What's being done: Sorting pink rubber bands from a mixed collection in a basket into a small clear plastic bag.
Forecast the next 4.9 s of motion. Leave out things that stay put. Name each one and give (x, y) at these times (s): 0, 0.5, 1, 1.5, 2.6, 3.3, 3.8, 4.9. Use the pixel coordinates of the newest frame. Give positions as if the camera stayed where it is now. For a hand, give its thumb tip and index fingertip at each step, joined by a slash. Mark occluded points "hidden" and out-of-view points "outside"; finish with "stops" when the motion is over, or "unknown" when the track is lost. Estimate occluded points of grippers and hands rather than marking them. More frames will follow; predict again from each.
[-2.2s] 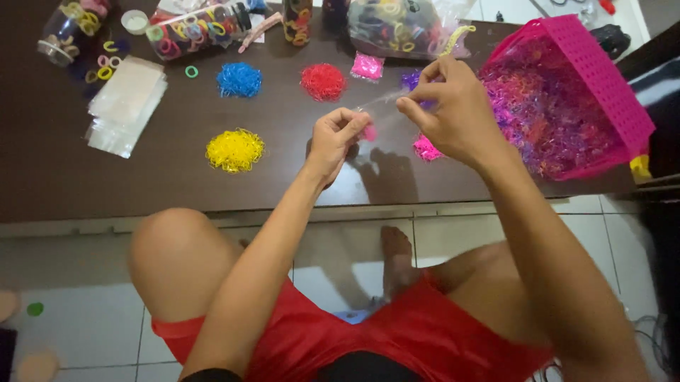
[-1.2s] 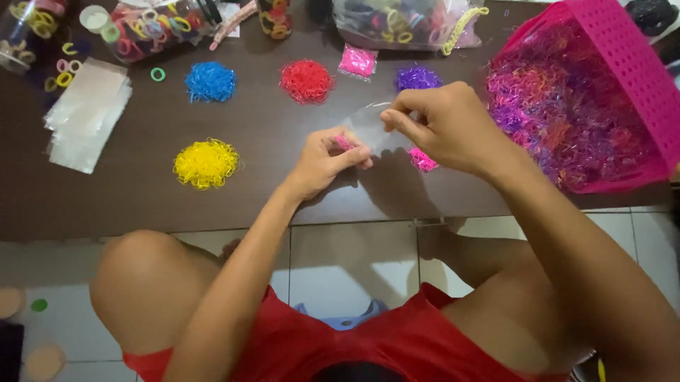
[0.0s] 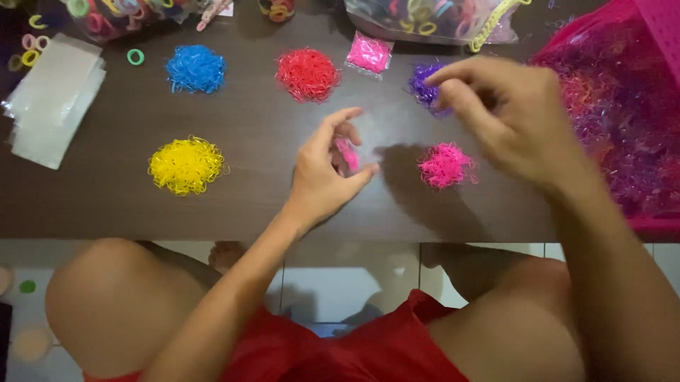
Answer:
small clear plastic bag with pink rubber bands: (357, 143) (358, 139) (358, 138) (356, 137) (354, 134) (357, 134) (384, 156) (384, 163)
left hand: (369, 172)/(358, 113) (367, 172)/(354, 115) (366, 173)/(348, 112) (365, 173)/(348, 113) (366, 169)/(348, 111) (366, 168)/(351, 110) (374, 185)/(377, 132) (382, 198)/(383, 133)
right hand: (446, 90)/(431, 80) (482, 194)/(479, 179) (492, 179)/(483, 171) (475, 197)/(472, 193) (489, 162)/(451, 132) (473, 162)/(467, 150) (469, 158)/(460, 148) (413, 140)/(410, 128)

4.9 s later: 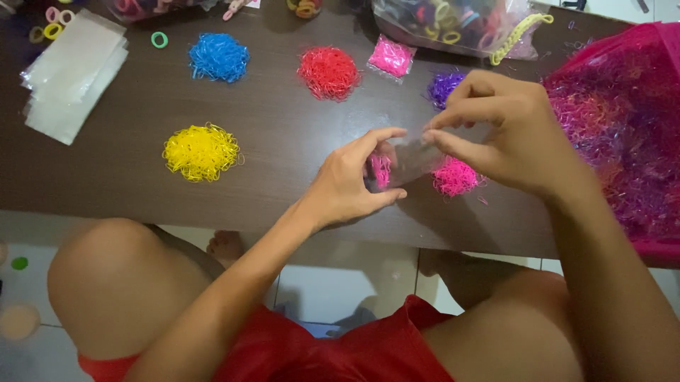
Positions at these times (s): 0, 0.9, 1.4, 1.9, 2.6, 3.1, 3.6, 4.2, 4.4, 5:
small clear plastic bag with pink rubber bands: (402, 161) (405, 151) (377, 160) (402, 144) (391, 152) (393, 160) (374, 137) (368, 130) stops
left hand: (395, 197)/(403, 132) (388, 157)/(386, 120) (388, 169)/(392, 145) (389, 168)/(391, 141) (388, 188)/(399, 123) (391, 196)/(403, 128) (386, 176)/(377, 104) (382, 169)/(373, 98) stops
right hand: (434, 141)/(433, 129) (434, 143)/(402, 153) (414, 171)/(373, 166) (433, 125)/(413, 127) (424, 149)/(423, 144) (411, 162)/(428, 178) (498, 138)/(463, 122) (507, 162)/(475, 149) (502, 176)/(474, 153) (499, 171)/(493, 159)

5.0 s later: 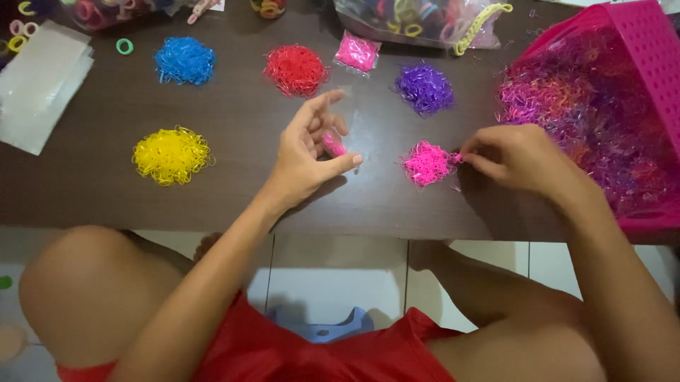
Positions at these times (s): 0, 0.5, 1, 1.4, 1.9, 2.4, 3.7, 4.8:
small clear plastic bag with pink rubber bands: (340, 127) (348, 136) (360, 141) (364, 144) (366, 146) (361, 144) stops
pink rubber band: (457, 158) (451, 158) (439, 147) (422, 117) (392, 123) (379, 126) hidden (382, 172)
left hand: (355, 164)/(341, 96) (359, 173)/(353, 104) (365, 176)/(367, 115) (365, 179)/(368, 117) (366, 180)/(370, 117) (367, 179)/(366, 113) (362, 177)/(359, 110) (358, 173)/(359, 110)
right hand: (474, 163)/(468, 151) (467, 164)/(457, 153) (454, 154)/(444, 144) (433, 121)/(426, 109) (405, 132)/(398, 117) (391, 128)/(390, 114) (404, 162)/(411, 153) (392, 126)/(394, 120)

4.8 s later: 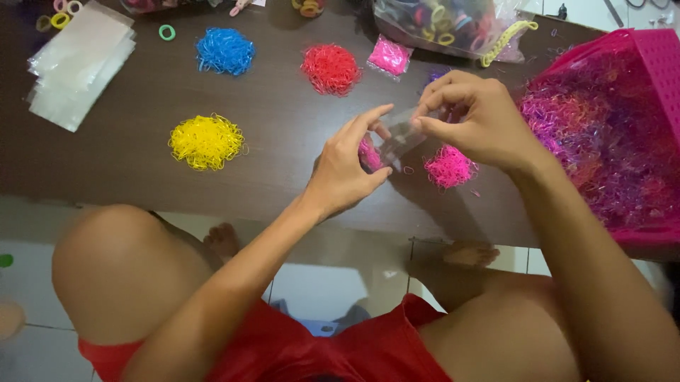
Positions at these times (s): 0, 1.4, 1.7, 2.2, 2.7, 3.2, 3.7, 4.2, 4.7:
left hand: (381, 171)/(391, 108) (389, 157)/(388, 110) (389, 157)/(386, 109) (390, 164)/(388, 114) (389, 167)/(391, 116) (390, 166)/(391, 117) (384, 137)/(385, 120) (387, 142)/(385, 128) (372, 122)/(378, 115)
right hand: (420, 126)/(422, 121) (424, 131)/(398, 146) (411, 123)/(406, 157) (404, 141)/(410, 168) (405, 143)/(418, 172) (395, 145)/(387, 160) (411, 125)/(406, 154) (403, 141)/(372, 134) (408, 122)/(379, 123)

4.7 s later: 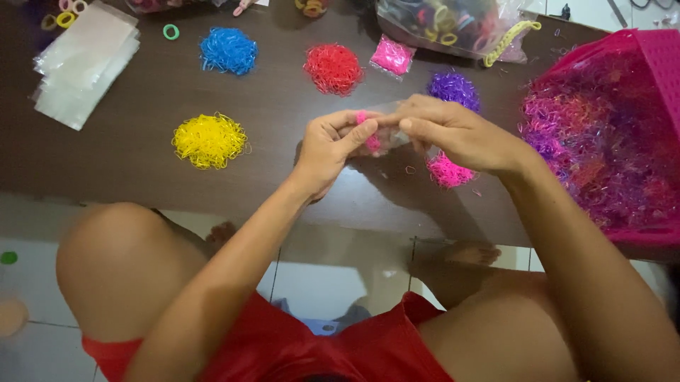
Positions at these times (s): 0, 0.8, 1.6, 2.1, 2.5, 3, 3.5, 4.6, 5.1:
small clear plastic bag with pink rubber bands: (382, 131) (383, 128) (393, 132) (392, 134) (394, 129) (391, 129) (386, 134) (393, 150) (396, 165)
left hand: (374, 122)/(380, 115) (373, 130)/(381, 120) (374, 128)/(388, 123) (377, 130)/(388, 122) (381, 134)/(387, 120) (389, 142)/(385, 112) (380, 129)/(381, 125) (382, 139)/(380, 144) (389, 175)/(389, 160)
right hand: (410, 122)/(381, 123) (409, 129)/(391, 132) (412, 122)/(393, 133) (408, 118)/(387, 140) (415, 126)/(392, 127) (415, 134)/(385, 122) (414, 132)/(385, 118) (426, 123)/(398, 135) (412, 134)/(397, 168)

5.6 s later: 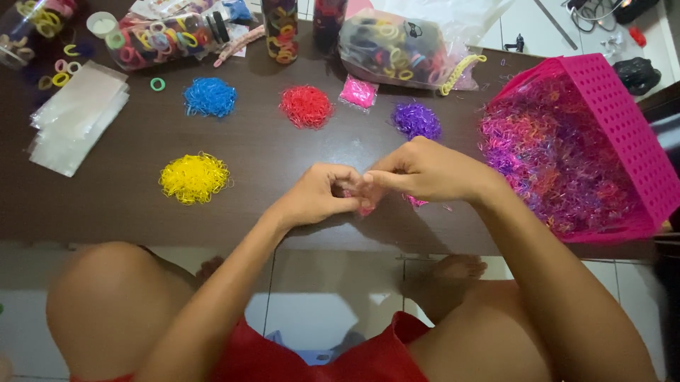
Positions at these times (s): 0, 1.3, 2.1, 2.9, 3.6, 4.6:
left hand: (363, 207)/(366, 197) (355, 197)/(366, 182) (370, 208)/(370, 197) (367, 213)/(372, 208) (371, 211)/(375, 209) (365, 190)/(375, 199)
right hand: (367, 176)/(367, 202) (372, 170)/(369, 185) (371, 172)/(364, 191) (366, 179)/(367, 201) (366, 176)/(363, 198) (385, 161)/(381, 182)

